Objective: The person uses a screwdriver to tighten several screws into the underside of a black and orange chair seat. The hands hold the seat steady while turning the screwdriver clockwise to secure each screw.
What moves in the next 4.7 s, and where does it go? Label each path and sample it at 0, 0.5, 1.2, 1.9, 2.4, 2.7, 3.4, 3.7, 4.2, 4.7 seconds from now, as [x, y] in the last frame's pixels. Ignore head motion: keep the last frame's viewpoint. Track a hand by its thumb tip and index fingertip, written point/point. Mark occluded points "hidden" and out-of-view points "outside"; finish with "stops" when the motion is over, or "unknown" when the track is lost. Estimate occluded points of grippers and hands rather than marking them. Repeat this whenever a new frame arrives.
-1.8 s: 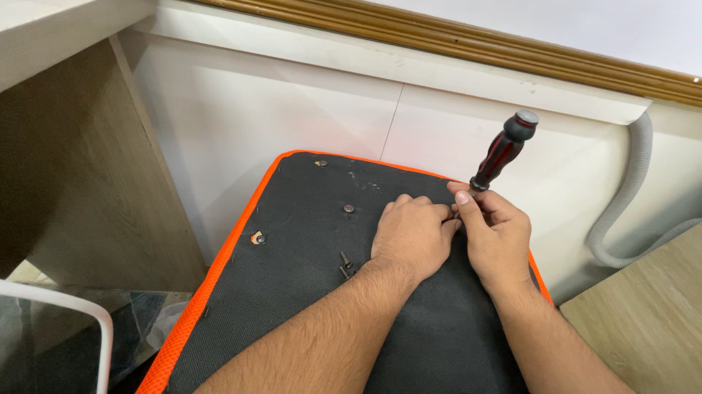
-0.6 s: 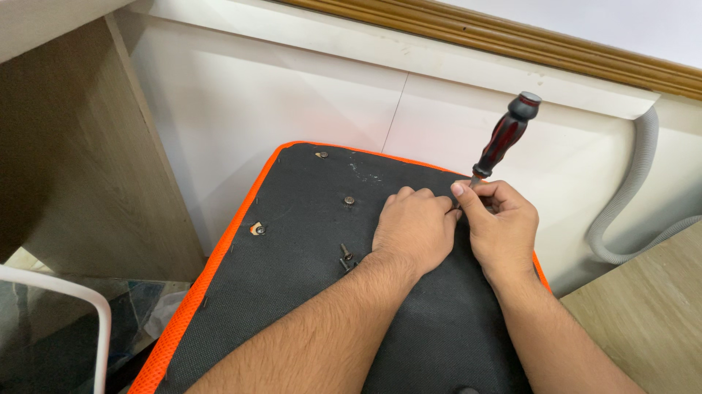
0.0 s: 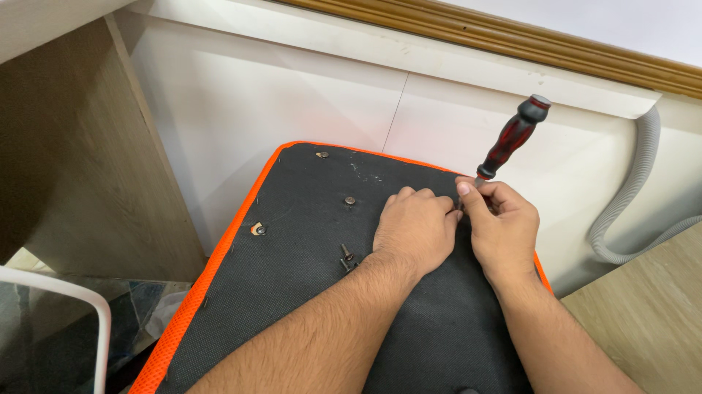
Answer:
red and black screwdriver: [501, 152] [496, 150] [510, 157] [493, 148] [494, 153] [484, 147] [489, 150] [495, 155] [496, 157] [489, 152]

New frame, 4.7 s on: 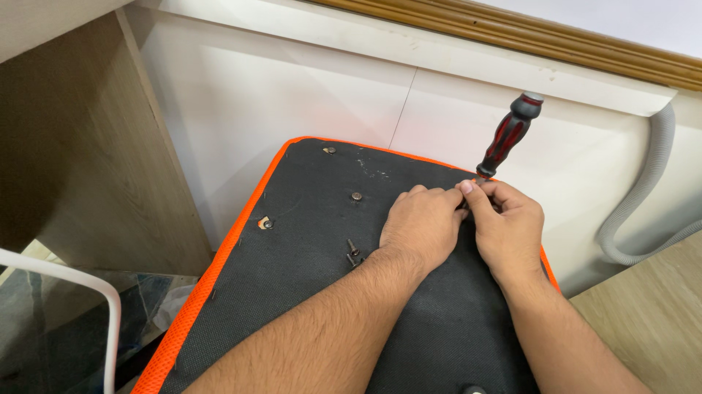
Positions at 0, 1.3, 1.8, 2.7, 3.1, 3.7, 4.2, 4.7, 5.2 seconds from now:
red and black screwdriver: [499, 150] [503, 148] [513, 154] [511, 159] [507, 154] [503, 156] [510, 154] stops
left hand: [463, 209]/[454, 205] [463, 218]/[455, 212] [462, 218]/[453, 216] [464, 218]/[455, 213] [464, 216]/[455, 209] [449, 224]/[451, 216] [456, 218]/[452, 211] [467, 204]/[463, 205] [469, 208]/[467, 198]
right hand: [466, 184]/[463, 199] [491, 170]/[475, 162] [484, 169]/[495, 173] [487, 174]/[490, 163] [483, 169]/[472, 169] [471, 171]/[474, 171] [486, 171]/[495, 170] [491, 174]/[485, 164] [503, 174]/[482, 163]

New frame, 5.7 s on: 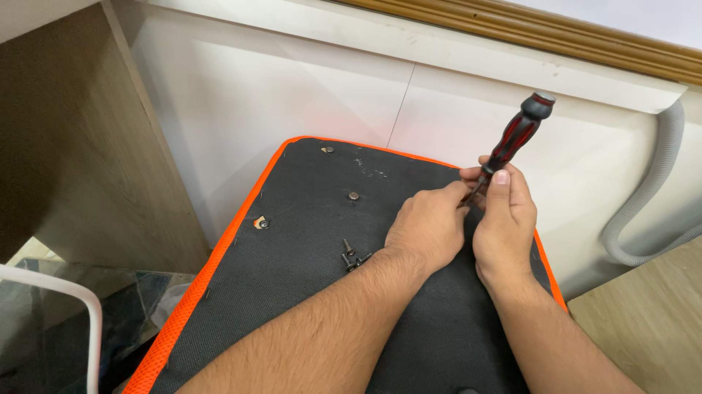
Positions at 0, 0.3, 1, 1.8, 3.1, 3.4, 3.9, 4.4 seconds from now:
red and black screwdriver: [505, 150] [508, 154] [504, 148] [527, 171] [549, 180] [553, 181] [549, 177] [532, 173]
left hand: [464, 211]/[463, 205] [467, 213]/[458, 202] [459, 219]/[452, 209] [461, 229]/[452, 209] [451, 225]/[447, 212] [459, 235]/[451, 178] [454, 244]/[449, 219] [459, 245]/[454, 216]
right hand: [503, 170]/[480, 160] [477, 176]/[491, 172] [482, 168]/[478, 158] [482, 181]/[489, 164] [505, 181]/[506, 168] [505, 181]/[503, 174] [507, 180]/[505, 173] [501, 176]/[494, 172]

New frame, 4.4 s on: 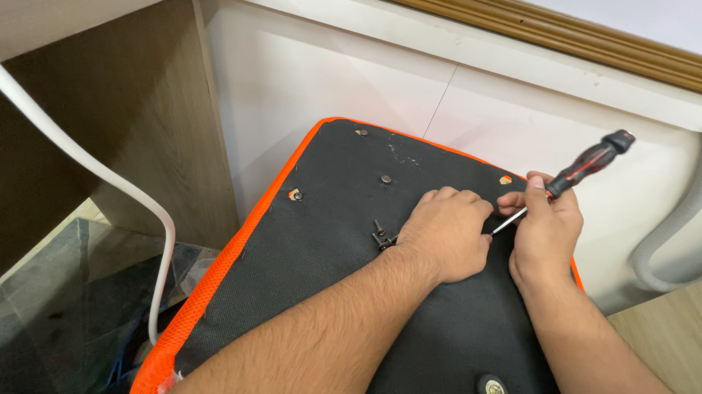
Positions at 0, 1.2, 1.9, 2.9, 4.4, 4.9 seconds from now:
red and black screwdriver: [570, 177] [524, 156] [546, 169] [522, 185] [495, 182] [488, 181]
left hand: [489, 241]/[485, 213] [479, 241]/[482, 214] [476, 246]/[478, 203] [478, 244]/[479, 197] [475, 240]/[472, 213] [476, 241]/[473, 221]
right hand: [537, 177]/[529, 174] [507, 174]/[499, 176] [541, 178]/[520, 176] [484, 197]/[511, 196] [478, 203]/[494, 187] [478, 201]/[496, 183]

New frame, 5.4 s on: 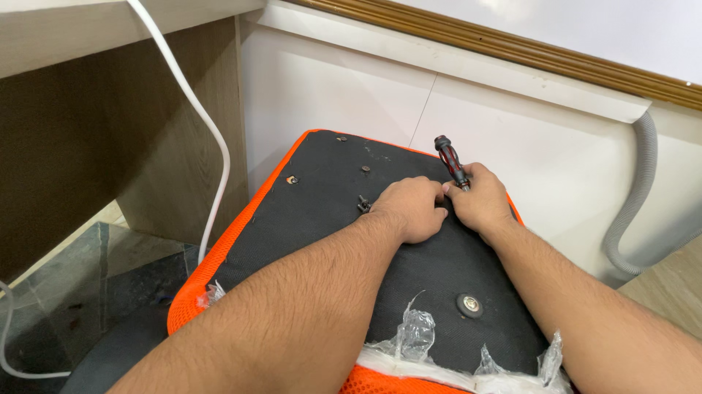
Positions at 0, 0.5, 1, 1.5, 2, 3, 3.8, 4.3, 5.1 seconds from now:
right hand: [446, 187]/[463, 176] [448, 191]/[466, 181] [451, 191]/[469, 180] [453, 194]/[460, 176] [445, 192]/[458, 178] [448, 189]/[461, 175] [452, 189]/[466, 172] [451, 191]/[463, 160] [449, 189]/[463, 163]

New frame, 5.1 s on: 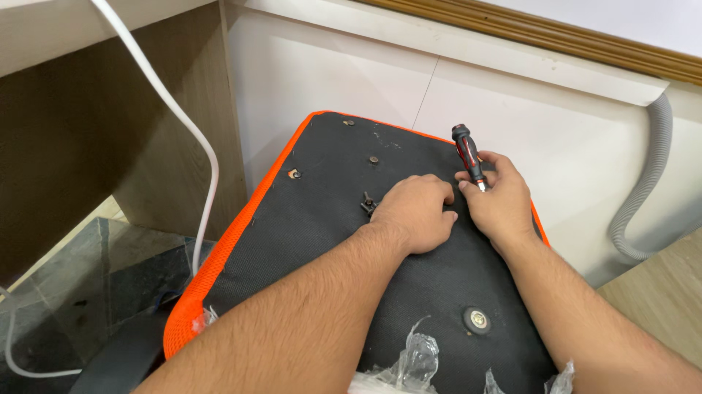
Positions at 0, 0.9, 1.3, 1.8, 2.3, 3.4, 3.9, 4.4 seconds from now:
red and black screwdriver: [472, 164] [457, 164] [454, 167] [459, 173] stops
left hand: [453, 216]/[448, 203] [441, 213]/[432, 195] [419, 175]/[417, 171] [367, 173]/[362, 168] [370, 176]/[358, 171] [383, 174]/[363, 170] [382, 168]/[369, 169] [402, 170]/[383, 189]
right hand: [462, 183]/[478, 155] [443, 180]/[460, 160] [440, 185]/[456, 162] [446, 188]/[464, 169] [452, 193]/[463, 168] [456, 195]/[471, 160] [459, 195]/[477, 158] [456, 193]/[469, 167]

